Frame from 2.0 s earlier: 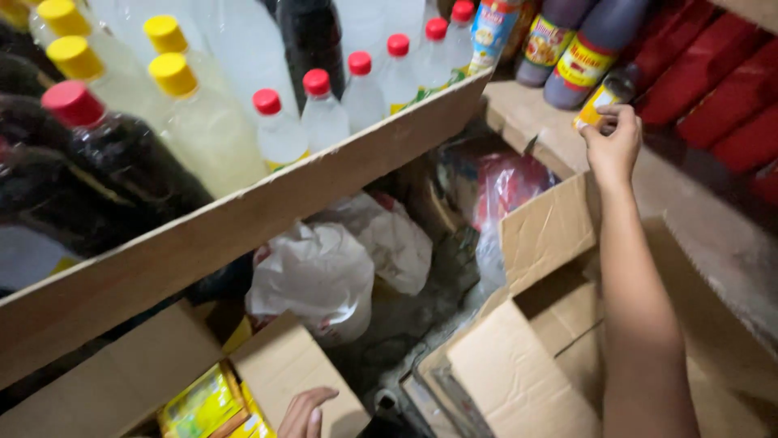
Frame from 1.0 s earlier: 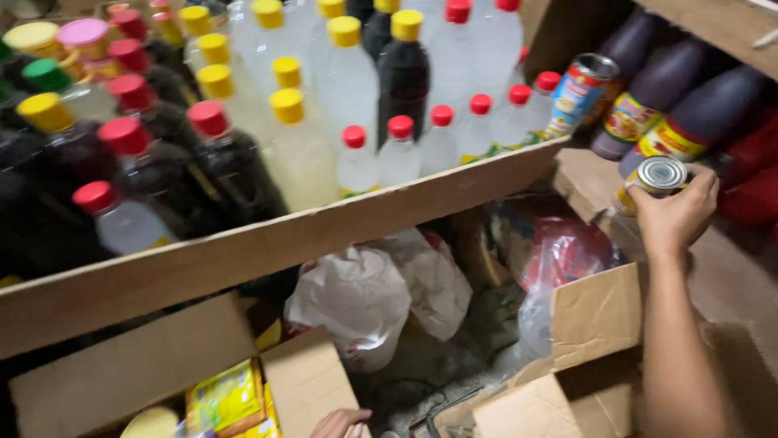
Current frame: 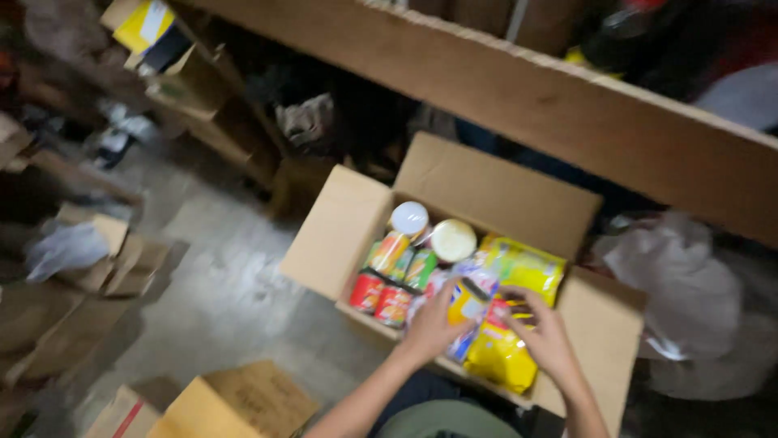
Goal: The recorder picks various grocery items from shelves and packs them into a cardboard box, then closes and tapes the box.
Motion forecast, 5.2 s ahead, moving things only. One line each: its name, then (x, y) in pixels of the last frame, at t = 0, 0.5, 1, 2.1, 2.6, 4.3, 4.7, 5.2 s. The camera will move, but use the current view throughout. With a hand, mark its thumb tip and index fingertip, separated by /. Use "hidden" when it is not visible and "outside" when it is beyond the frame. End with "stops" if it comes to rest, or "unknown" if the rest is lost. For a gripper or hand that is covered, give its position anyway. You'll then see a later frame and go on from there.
yellow-labeled can: (468, 303) (429, 262) (443, 240) (449, 236) stops
green-labeled can: hidden hidden hidden outside outside outside (522, 279) (450, 285)
left hand: (477, 324)/(459, 278) (440, 276)/(418, 253) (453, 256)/(430, 222) (601, 377)/(612, 373) (624, 390)/(637, 391) (599, 376)/(604, 360) (451, 291)/(454, 273) (433, 279)/(441, 245)
right hand: (502, 317)/(503, 295) (491, 331)/(495, 318) (498, 336)/(501, 325) outside outside (736, 351)/outside (492, 293)/(511, 264) (442, 277)/(454, 272)

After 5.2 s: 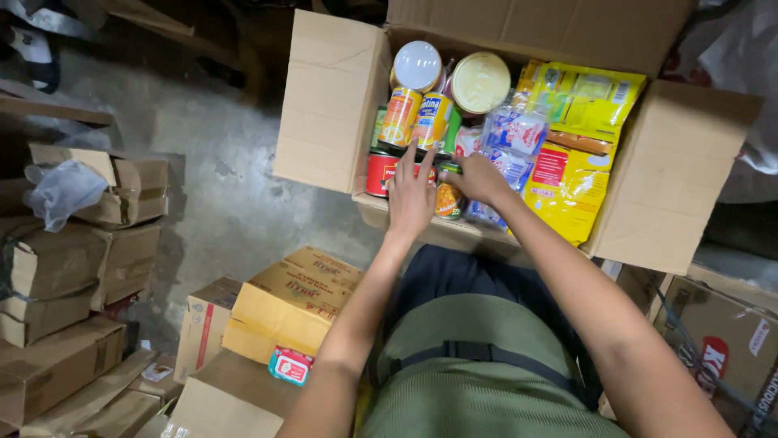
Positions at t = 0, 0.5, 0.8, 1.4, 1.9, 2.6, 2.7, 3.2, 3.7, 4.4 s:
green-labeled can: (449, 193) (448, 192) (452, 217) stops
cardboard box with handwritten name: (501, 140) (501, 140) (501, 140) (509, 152) (513, 133) (499, 163) (499, 176) (493, 202) (494, 208) (486, 162)
left hand: (430, 187)/(431, 146) (436, 191)/(424, 147) (365, 188)/(324, 179) (345, 223)/(360, 223) (342, 228)/(338, 217) (336, 205)/(351, 206) (344, 219)/(358, 221) (279, 242)/(292, 232) (454, 284)/(440, 232) (431, 318)/(470, 247)
right hand: (441, 177)/(456, 166) (455, 192)/(460, 158) (623, 238)/(641, 219) (656, 282)/(675, 276) (665, 267)/(669, 247) (595, 238)/(559, 252) (600, 251)/(567, 257) (544, 307)/(558, 267) (517, 306)/(526, 275) (532, 336)/(535, 262)

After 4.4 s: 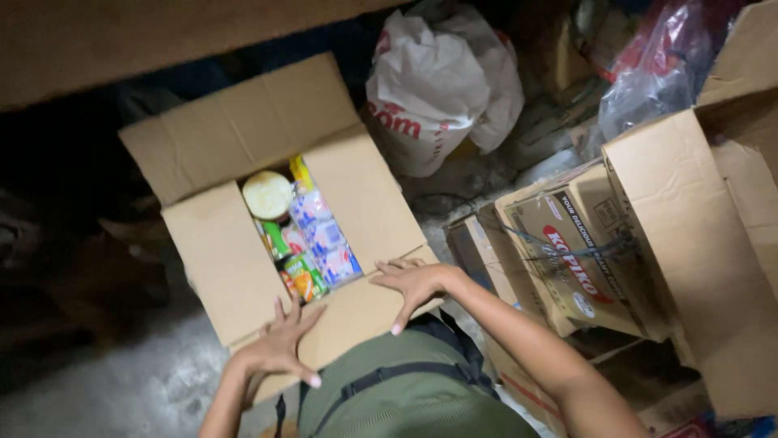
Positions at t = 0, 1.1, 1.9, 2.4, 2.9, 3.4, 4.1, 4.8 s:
cardboard box with handwritten name: (295, 231) (340, 238) (353, 253) (353, 258) (344, 243) (340, 224) (345, 235) (335, 250)
left hand: (318, 384)/(320, 301) (306, 260)/(275, 235) (215, 267)/(236, 270) (300, 287)/(269, 266) (365, 262)/(355, 232) (352, 243)/(347, 215) (355, 259)/(347, 229) (355, 272)/(347, 243)
right hand: (399, 332)/(374, 275) (356, 259)/(349, 225) (369, 260)/(373, 230) (370, 254)/(370, 224) (362, 239)/(361, 209) (430, 224)/(427, 218) (383, 286)/(379, 280) (365, 353)/(365, 352)

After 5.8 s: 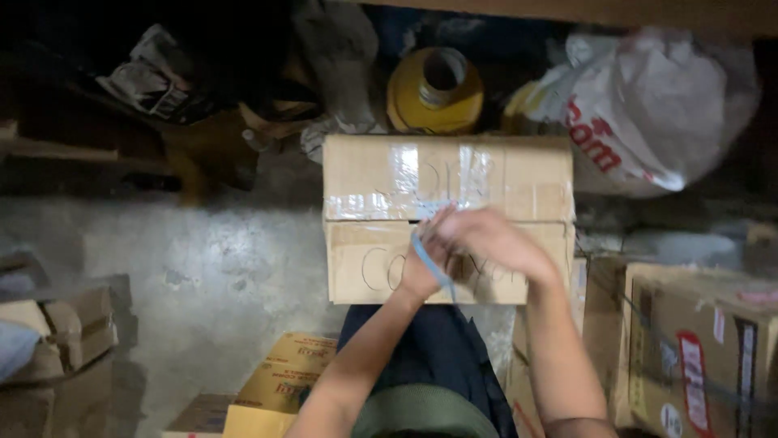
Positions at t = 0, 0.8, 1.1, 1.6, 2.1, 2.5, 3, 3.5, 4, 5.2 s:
cardboard box with handwritten name: (447, 219) (451, 221) (455, 215) (447, 219) (451, 225) (445, 222) (441, 209) (483, 249) stops
blue plastic string: (428, 258) (472, 199) (480, 191) (473, 187) (480, 191) (474, 186) (443, 177) (451, 206) (459, 227) (475, 238)
left hand: (461, 251)/(459, 215) (475, 251)/(478, 213) (482, 256)/(487, 216) (474, 248)/(479, 212) (481, 253)/(487, 216) (478, 245)/(483, 210) (453, 221)/(455, 191) (457, 229)/(457, 217) (452, 215)/(446, 227) (483, 221)/(466, 229)
right hand: (458, 225)/(447, 226) (450, 104)/(453, 113) (455, 104)/(460, 118) (449, 110)/(443, 116) (460, 113)/(451, 117) (455, 94)/(448, 96) (451, 100)/(446, 92) (477, 194)/(472, 189) (478, 235)/(482, 229) (467, 251)/(469, 252)

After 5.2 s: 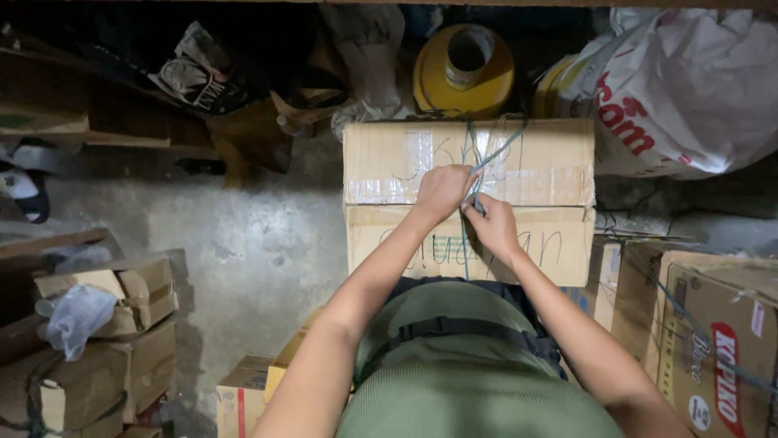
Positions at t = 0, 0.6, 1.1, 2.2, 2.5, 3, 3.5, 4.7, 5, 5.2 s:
left hand: (480, 174)/(465, 184) (458, 166)/(460, 167) (470, 185)/(462, 184) (444, 213)/(436, 203) (392, 217)/(382, 220) (372, 200)/(371, 172) (458, 194)/(457, 169) (449, 184)/(441, 184) (470, 203)/(460, 194) (469, 202)/(464, 194)

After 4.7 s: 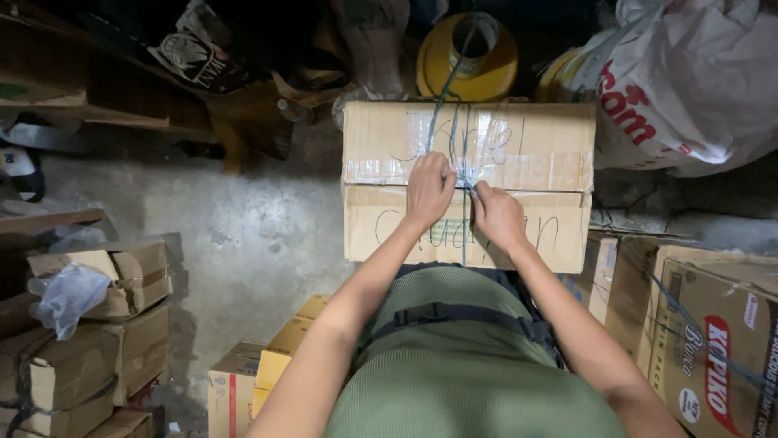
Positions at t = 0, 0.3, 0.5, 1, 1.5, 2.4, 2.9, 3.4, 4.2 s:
left hand: (453, 172)/(445, 172) (474, 192)/(464, 183) (473, 191)/(468, 183) (470, 192)/(466, 184) (471, 190)/(468, 181) (461, 183)/(452, 184) (465, 187)/(455, 190) (465, 180)/(452, 183) (470, 191)/(469, 175)
right hand: (475, 197)/(480, 196) (477, 197)/(481, 194) (479, 191)/(484, 194) (561, 161)/(595, 136) (485, 199)/(487, 193) (491, 211)/(491, 207) (471, 194)/(470, 198) (467, 190)/(467, 188) (468, 191)/(466, 192)

